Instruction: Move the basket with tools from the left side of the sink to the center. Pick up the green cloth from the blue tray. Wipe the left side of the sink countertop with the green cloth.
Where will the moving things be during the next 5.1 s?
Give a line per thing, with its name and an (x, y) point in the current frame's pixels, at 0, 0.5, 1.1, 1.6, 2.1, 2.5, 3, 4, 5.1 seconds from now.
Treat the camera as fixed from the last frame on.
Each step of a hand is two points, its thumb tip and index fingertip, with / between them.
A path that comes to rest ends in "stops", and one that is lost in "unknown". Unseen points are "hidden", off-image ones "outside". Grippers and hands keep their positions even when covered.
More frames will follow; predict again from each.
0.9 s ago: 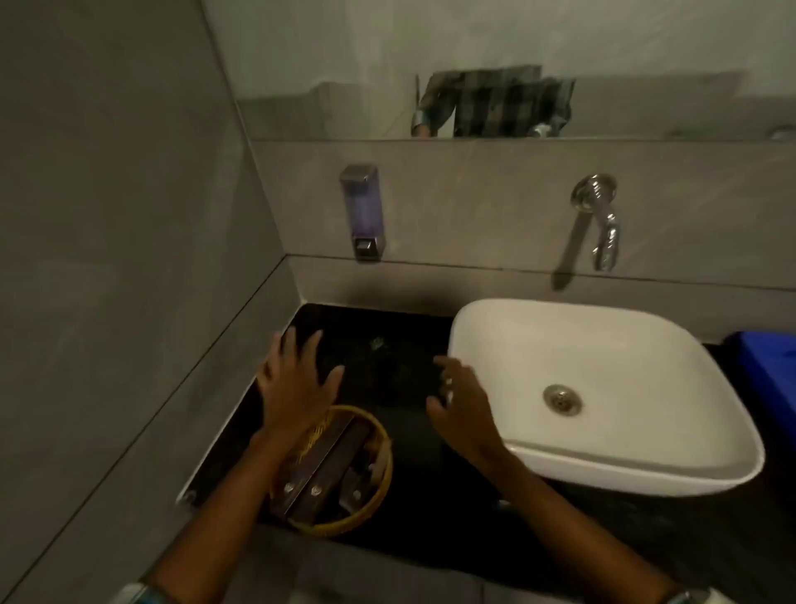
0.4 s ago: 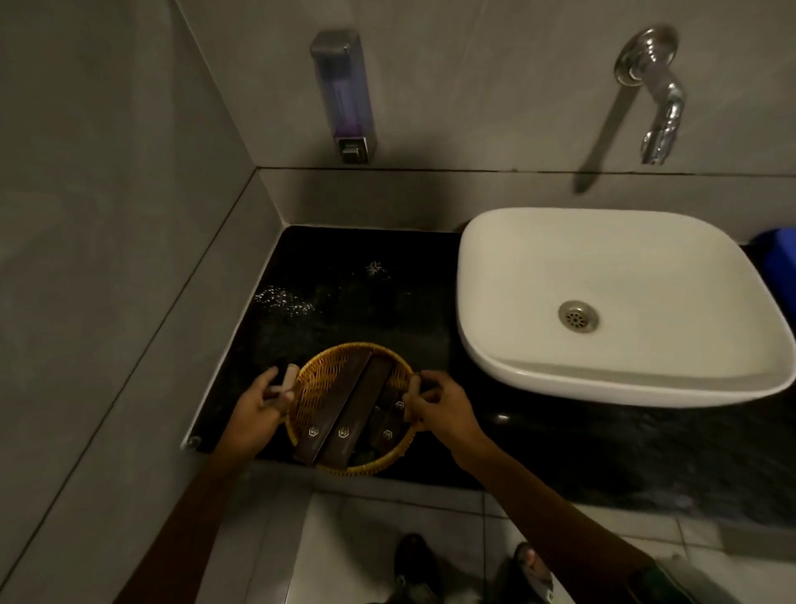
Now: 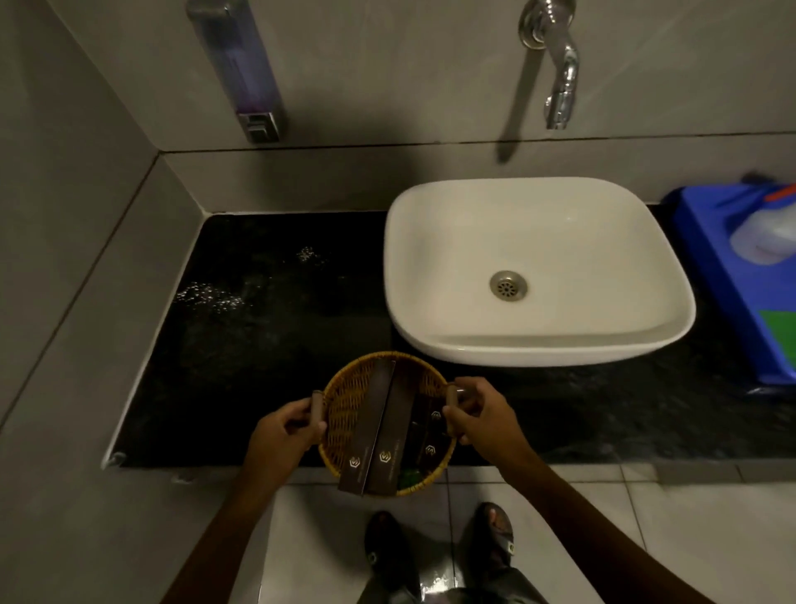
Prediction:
green cloth: (782, 334) (782, 334) outside outside (400, 258) (323, 325) (350, 273) (260, 269) (300, 298)
left hand: (323, 428)/(315, 405) (626, 275)/(623, 252) outside outside/(786, 273) (333, 294)/(316, 261) (264, 355)/(242, 333) (209, 382)/(186, 357) (209, 382)/(183, 357) (205, 380)/(171, 361)
right hand: (443, 409)/(451, 384) (679, 323)/(684, 327) outside outside (420, 222)/(419, 191) (293, 282)/(310, 247) (313, 265)/(331, 247) (223, 279)/(221, 258) (275, 305)/(268, 287)

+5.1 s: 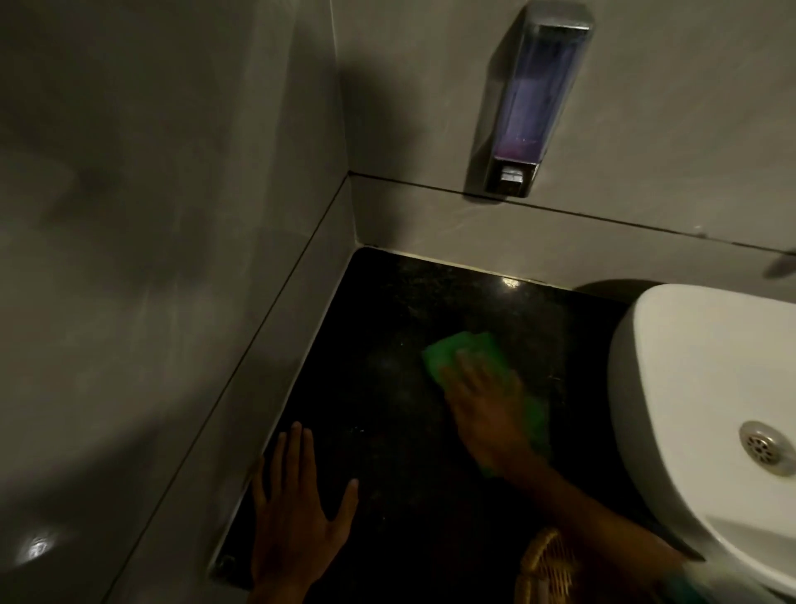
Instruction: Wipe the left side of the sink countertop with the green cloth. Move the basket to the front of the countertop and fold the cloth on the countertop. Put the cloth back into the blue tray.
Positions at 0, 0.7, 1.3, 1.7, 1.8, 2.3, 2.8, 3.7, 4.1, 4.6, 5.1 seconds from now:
round wicker basket with tools: (553, 573) (553, 573) (553, 573) (553, 573) (553, 573) (553, 573) outside (467, 525) (467, 525) (467, 525) hidden
green cloth: (485, 392) (349, 547) (352, 600) (371, 588) (395, 504) (511, 392) (519, 398) (493, 366) (483, 370) outside outside
left hand: (355, 481)/(306, 431) outside/(254, 580) outside (335, 602)/(309, 595) (352, 526)/(312, 505) (469, 422)/(460, 396) outside/(529, 558) (445, 357)/(421, 334) (445, 353)/(423, 338) outside outside
right hand: (453, 396)/(441, 364) (325, 577)/(309, 531) (367, 513)/(388, 457) (402, 483)/(414, 465) (435, 443)/(440, 432) (548, 473)/(550, 434) outside (536, 372)/(552, 382) (517, 359)/(522, 371) outside outside

